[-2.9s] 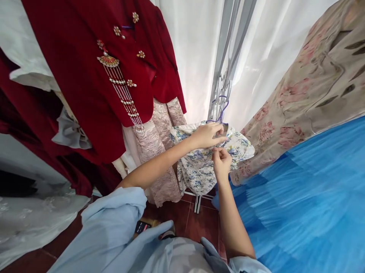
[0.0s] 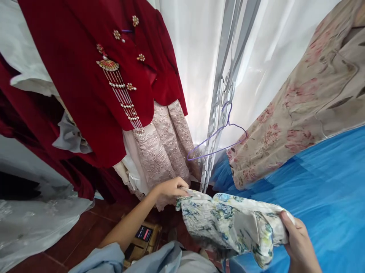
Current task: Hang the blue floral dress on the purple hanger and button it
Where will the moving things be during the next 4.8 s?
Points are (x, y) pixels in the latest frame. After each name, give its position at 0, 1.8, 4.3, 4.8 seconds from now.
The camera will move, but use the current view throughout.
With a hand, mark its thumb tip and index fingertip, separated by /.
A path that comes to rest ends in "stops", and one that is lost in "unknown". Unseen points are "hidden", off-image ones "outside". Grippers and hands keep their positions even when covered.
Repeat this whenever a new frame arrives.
blue floral dress: (231, 224) (209, 166) (211, 201) (204, 180)
purple wire hanger: (222, 139) (222, 139) (222, 135) (221, 131)
left hand: (187, 192)/(181, 193) (179, 133)/(180, 140) unknown
right hand: (278, 213)/(274, 223) (269, 150)/(258, 150) (247, 154)/(252, 151) (246, 139)/(247, 143)

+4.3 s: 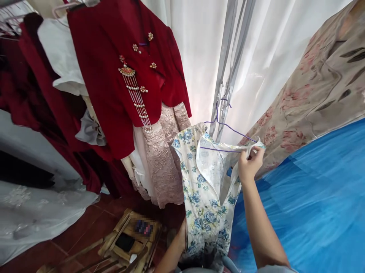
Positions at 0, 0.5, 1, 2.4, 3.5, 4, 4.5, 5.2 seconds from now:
blue floral dress: (208, 193) (203, 175) (199, 172) (206, 164) (212, 162) (212, 163) (216, 163) (215, 167)
purple wire hanger: (222, 135) (221, 131) (221, 130) (212, 123) stops
right hand: (244, 151)/(248, 149) (243, 138)/(244, 142) (237, 140)/(239, 145) (224, 147)/(229, 156) (195, 174)/(197, 177) (201, 166)/(201, 170) (216, 185)/(215, 184) (203, 200)/(201, 201)

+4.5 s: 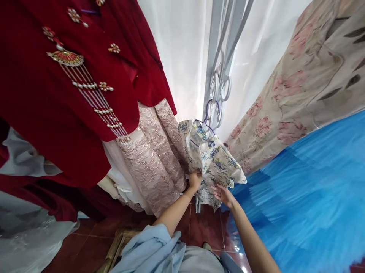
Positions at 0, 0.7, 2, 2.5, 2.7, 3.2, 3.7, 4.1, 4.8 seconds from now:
blue floral dress: (211, 162) (212, 167) (201, 171) (202, 173) (203, 175) (206, 167) (199, 172) (204, 212) (189, 212)
left hand: (201, 176)/(202, 173) (209, 203)/(206, 207) (211, 140)/(212, 145) (215, 141)/(215, 143) (216, 143)/(215, 147) (211, 133)/(208, 135) (164, 135)/(164, 143) (203, 202)/(200, 202) (149, 188)/(145, 191)
right hand: (216, 185)/(214, 184) (205, 203)/(203, 204) (213, 140)/(210, 150) (211, 142)/(212, 154) (212, 144)/(212, 153) (204, 185)/(206, 194) (187, 174)/(187, 164) (210, 195)/(216, 200) (234, 185)/(243, 191)

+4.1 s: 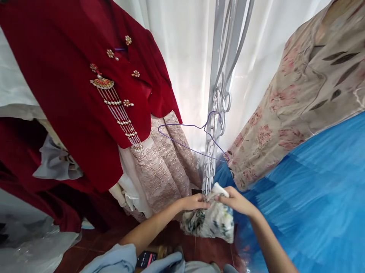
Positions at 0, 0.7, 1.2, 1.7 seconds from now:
blue floral dress: (211, 218) (197, 215) (197, 191) (206, 178)
left hand: (210, 208)/(207, 208) (158, 193)/(155, 195) (161, 168)/(161, 171) (175, 144)/(177, 144)
right hand: (216, 200)/(223, 205) (239, 188)/(248, 194) (224, 152)/(225, 157) (222, 155)/(222, 154)

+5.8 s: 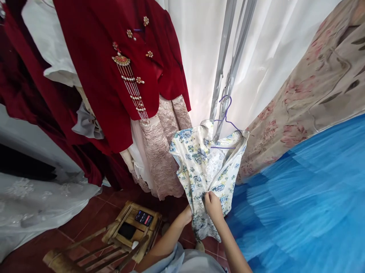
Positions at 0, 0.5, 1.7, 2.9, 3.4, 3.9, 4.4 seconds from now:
blue floral dress: (206, 174) (211, 166) (206, 163) (200, 165) (203, 209) (221, 216) (206, 188)
purple wire hanger: (225, 127) (225, 127) (225, 127) (225, 127) (225, 127) (225, 127) (218, 135)
left hand: (198, 197)/(202, 200) (196, 205)/(199, 200) (210, 135)/(212, 135) (183, 125)/(181, 131) (204, 198)/(202, 203) (182, 189)/(182, 188) (186, 135)/(187, 136)
right hand: (205, 193)/(206, 201) (197, 198)/(195, 209) (216, 133)/(213, 139) (198, 171)/(200, 166) (217, 189)/(219, 192) (258, 208)/(259, 209) (255, 204)/(251, 204)

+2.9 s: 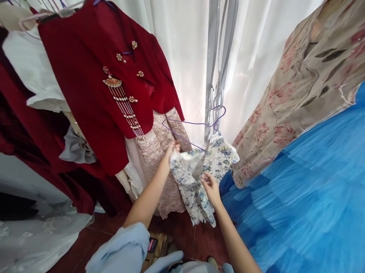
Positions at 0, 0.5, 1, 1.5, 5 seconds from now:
blue floral dress: (202, 174) (213, 223) (233, 226) (213, 200) (202, 186)
purple wire hanger: (197, 131) (197, 131) (197, 131) (215, 143) (207, 137)
left hand: (181, 136)/(179, 143) (212, 211)/(211, 216) (187, 203)/(187, 202) (186, 148)/(186, 148) unknown
right hand: (201, 181)/(202, 175) (224, 199)/(227, 200) (267, 212)/(268, 213) (264, 208)/(260, 209) (211, 214)/(211, 213)

